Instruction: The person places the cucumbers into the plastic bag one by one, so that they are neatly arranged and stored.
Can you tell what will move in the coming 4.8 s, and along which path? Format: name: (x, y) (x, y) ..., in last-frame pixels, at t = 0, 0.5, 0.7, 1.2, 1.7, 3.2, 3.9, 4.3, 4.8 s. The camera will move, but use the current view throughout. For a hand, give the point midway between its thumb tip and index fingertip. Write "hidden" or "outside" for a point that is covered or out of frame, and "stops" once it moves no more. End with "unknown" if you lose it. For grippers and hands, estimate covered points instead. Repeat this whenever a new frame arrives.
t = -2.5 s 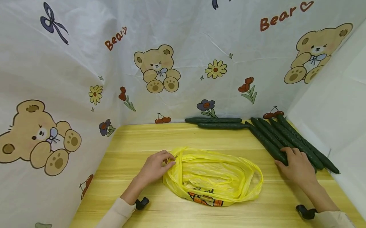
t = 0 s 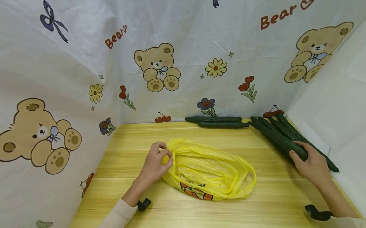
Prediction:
dark green cucumber: (278, 139) (270, 142) (262, 144) (245, 150) (228, 156) (203, 158) stops
right hand: (295, 147) (288, 149) (282, 150) (265, 156) (247, 158) (223, 159) (225, 156) (228, 155) (234, 151)

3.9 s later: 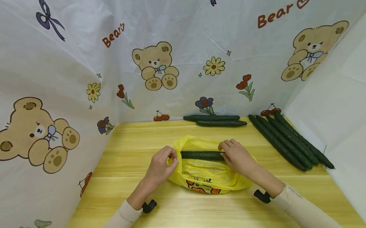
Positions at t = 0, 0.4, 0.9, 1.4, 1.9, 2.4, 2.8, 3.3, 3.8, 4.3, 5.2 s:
dark green cucumber: (276, 144) (276, 144) (276, 144) (276, 144) (276, 144) (276, 144) (277, 147) (278, 146) (278, 144) (281, 140) (279, 134)
right hand: (223, 154) (226, 153) (232, 149) (244, 143) (266, 147) (289, 155) (295, 159) (294, 159) (290, 158) (289, 148) (287, 141)

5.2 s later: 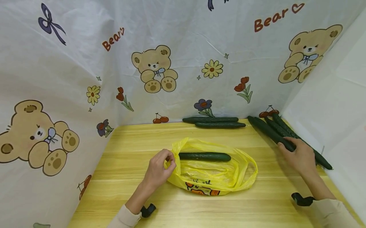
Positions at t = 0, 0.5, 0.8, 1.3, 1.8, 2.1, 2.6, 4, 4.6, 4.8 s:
dark green cucumber: (273, 133) (275, 133) (277, 134) (277, 135) (277, 137) (277, 138) (273, 142) (247, 160) (234, 163) (227, 161)
right hand: (285, 142) (289, 141) (291, 141) (293, 142) (294, 144) (294, 144) (292, 147) (271, 161) (256, 162) (249, 160)

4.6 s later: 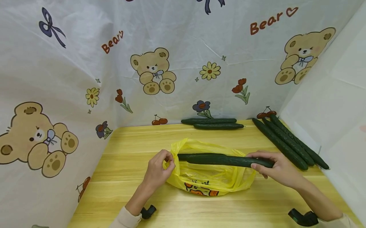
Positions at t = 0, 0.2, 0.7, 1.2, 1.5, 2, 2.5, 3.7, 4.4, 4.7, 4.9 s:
dark green cucumber: (230, 160) (224, 159) (210, 158) (200, 158) (197, 158) (196, 158) (200, 163) stops
right hand: (253, 162) (247, 160) (230, 158) (218, 156) (212, 156) (212, 158) (216, 158) (226, 155) (243, 153) (251, 154) (257, 154)

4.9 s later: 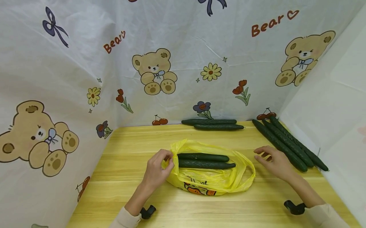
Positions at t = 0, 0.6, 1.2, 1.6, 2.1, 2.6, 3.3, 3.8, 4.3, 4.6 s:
dark green cucumber: (279, 145) (279, 145) (279, 145) (279, 145) (278, 144) (279, 141) (281, 137) (282, 136) stops
right hand: (258, 155) (281, 155) (294, 156) (294, 156) (294, 157) (294, 154) (298, 146) (298, 144) stops

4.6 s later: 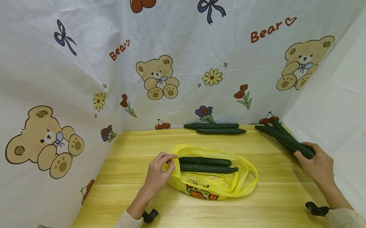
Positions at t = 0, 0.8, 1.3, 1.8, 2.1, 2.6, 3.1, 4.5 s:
dark green cucumber: (285, 139) (284, 139) (283, 138) (281, 138) (279, 139) (274, 141) (267, 145) (242, 158)
right hand: (303, 149) (304, 149) (302, 148) (301, 148) (299, 148) (295, 148) (288, 152) (268, 162)

